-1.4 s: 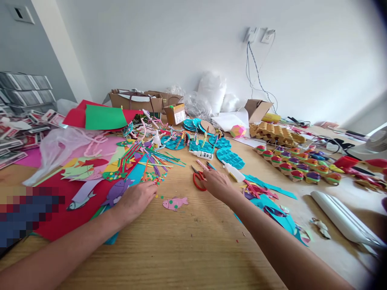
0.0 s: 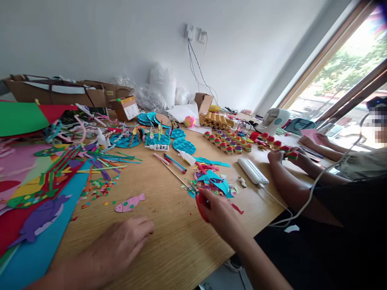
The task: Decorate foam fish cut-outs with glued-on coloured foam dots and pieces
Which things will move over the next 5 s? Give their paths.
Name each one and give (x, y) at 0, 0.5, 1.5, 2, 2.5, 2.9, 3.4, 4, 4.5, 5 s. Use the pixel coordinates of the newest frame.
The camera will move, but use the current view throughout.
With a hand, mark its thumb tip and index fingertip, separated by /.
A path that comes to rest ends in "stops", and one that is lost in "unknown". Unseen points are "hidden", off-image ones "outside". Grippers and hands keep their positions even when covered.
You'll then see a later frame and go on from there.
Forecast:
red-handled scissors: (201, 204) (201, 158) (212, 155) (213, 161) (206, 168) (214, 159) (197, 182) (197, 234) (198, 225) (206, 232)
curved yellow foam strip: hidden hidden hidden hidden hidden hidden (184, 184) (171, 197) (193, 203) (191, 210)
left hand: (142, 233)/(148, 245) (145, 253)/(157, 263) (160, 201)/(166, 205) (201, 168)/(202, 165) (198, 176)/(197, 172) (192, 167)/(196, 161) (182, 184)/(182, 189) (166, 202)/(163, 207) (184, 203)/(180, 208) (176, 210)/(171, 213)
right hand: (201, 198)/(200, 203) (200, 163)/(201, 160) (213, 156)/(212, 156) (213, 164)/(213, 166) (208, 175)/(205, 173) (212, 161)/(213, 162) (195, 181)/(200, 182) (186, 228)/(194, 247) (189, 219)/(195, 235) (196, 224)/(202, 242)

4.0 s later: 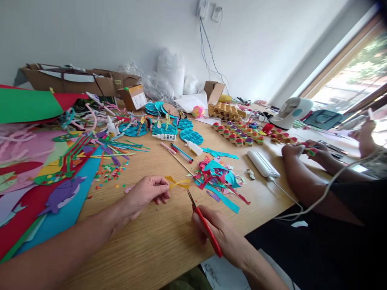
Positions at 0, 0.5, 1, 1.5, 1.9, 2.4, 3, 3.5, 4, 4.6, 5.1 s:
red-handled scissors: (202, 218) (205, 210) (212, 217) (197, 219) (192, 218) (193, 223) (191, 227) (198, 213) (194, 201) (192, 229) (186, 226)
curved yellow foam strip: (178, 183) (194, 190) (193, 197) (194, 196) (196, 195) (195, 199) stops
small yellow foam piece: hidden hidden hidden hidden hidden (179, 193) (177, 197) (170, 206) (177, 211) (172, 195) (175, 197)
left hand: (173, 188)/(169, 192) (190, 189)/(186, 194) (182, 196)/(177, 199) (181, 191)/(177, 191) (183, 192)/(181, 193) (184, 197)/(180, 201) (178, 199)/(175, 202) (176, 212)/(176, 201) (180, 214)/(178, 198) (176, 199)/(171, 206) (181, 203)/(176, 208)
right hand: (192, 212)/(198, 230) (195, 204)/(200, 220) (202, 210)/(207, 226) (189, 212)/(193, 224) (184, 209)/(187, 219) (186, 216)/(194, 228) (186, 222)/(197, 235) (182, 220)/(188, 217) (181, 208)/(185, 205) (183, 222)/(193, 231) (178, 222)/(189, 229)

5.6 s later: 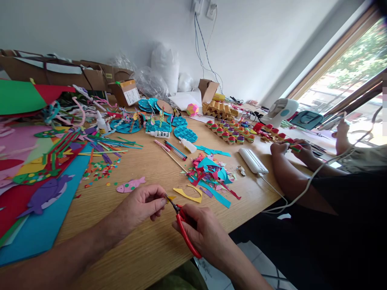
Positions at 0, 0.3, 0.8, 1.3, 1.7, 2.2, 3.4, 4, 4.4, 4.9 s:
red-handled scissors: (182, 224) (183, 225) (184, 226) (184, 197) (179, 194) (178, 183) (174, 165) stops
small yellow foam piece: (170, 197) (170, 199) (168, 200) (168, 203) (165, 204) (156, 196) (133, 178) (131, 180) hidden hidden
left hand: (171, 201)/(166, 204) (170, 202)/(165, 204) (167, 202)/(163, 205) (169, 203)/(165, 206) (164, 200)/(165, 206) (158, 196)/(152, 201) (135, 177)/(131, 182) (125, 183)/(126, 187) (114, 192)/(124, 194) (109, 193)/(123, 195)
right hand: (174, 223)/(188, 229) (174, 224)/(191, 232) (177, 227)/(193, 233) (171, 208)/(174, 201) (170, 205)/(172, 199) (176, 188)/(178, 190) (137, 178)/(136, 180) (135, 180)/(133, 184) (132, 185)/(129, 190) (129, 186)/(128, 191)

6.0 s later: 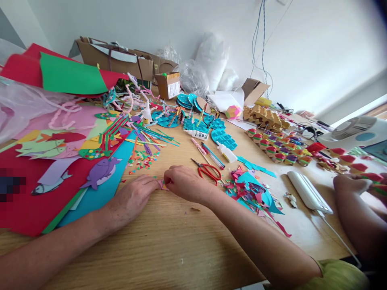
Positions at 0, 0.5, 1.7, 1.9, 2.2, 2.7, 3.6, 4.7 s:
red-handled scissors: (207, 170) (207, 170) (207, 170) (207, 170) (205, 170) (201, 170) (237, 194) (251, 249)
curved yellow foam strip: (223, 210) (223, 210) (223, 210) (223, 210) (223, 210) (223, 210) (229, 214) (240, 193)
left hand: (152, 187)/(162, 191) (151, 187)/(162, 190) (152, 187)/(162, 192) (151, 187)/(162, 192) (151, 188)/(161, 190) (155, 187)/(167, 190) (219, 206)/(223, 207) (223, 205)/(231, 200)
right hand: (169, 183)/(166, 186) (169, 184)/(164, 188) (169, 183)/(163, 188) (168, 184)/(164, 188) (188, 176)/(182, 180) (214, 174)/(211, 172) (238, 200)/(242, 199) (253, 241)/(250, 255)

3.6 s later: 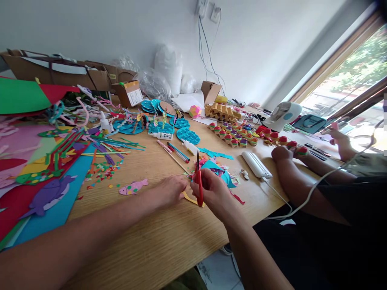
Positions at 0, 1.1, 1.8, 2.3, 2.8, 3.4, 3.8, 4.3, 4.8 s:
red-handled scissors: (199, 180) (213, 224) (205, 223) (207, 222) (208, 224) (202, 229) (201, 234) (212, 231) (202, 226)
curved yellow foam strip: (191, 199) (195, 178) (199, 179) (201, 182) (192, 197) (193, 196) (191, 199) (191, 197) (193, 193)
left hand: (185, 195)/(188, 195) (184, 193)/(192, 186) (190, 196)/(188, 183) (194, 194)/(190, 188) (190, 195)/(186, 194) (192, 201)/(187, 198) (190, 200)/(190, 201) (188, 194)/(184, 195) (189, 190)/(185, 189)
right hand: (191, 184)/(194, 183) (204, 214)/(206, 227) (199, 215)/(202, 227) (200, 212)/(203, 227) (201, 215)/(204, 228) (197, 220)/(203, 231) (199, 226)/(204, 239) (205, 224)/(208, 234) (194, 218)/(201, 227)

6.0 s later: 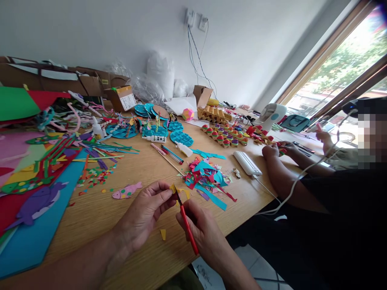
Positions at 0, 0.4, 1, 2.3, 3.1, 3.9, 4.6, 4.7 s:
red-handled scissors: (186, 219) (186, 223) (187, 226) stops
left hand: (176, 192)/(172, 191) (175, 195)/(174, 196) (173, 197)/(171, 199) (173, 201)/(169, 203) (174, 201)/(171, 202) (174, 203)/(169, 201) (172, 202)/(170, 204) (173, 202)/(171, 205)
right hand: (176, 215)/(184, 223) (178, 218)/(187, 228) (179, 224)/(190, 232) (180, 227)/(189, 236) (181, 223)/(188, 232) (180, 225)/(188, 232) stops

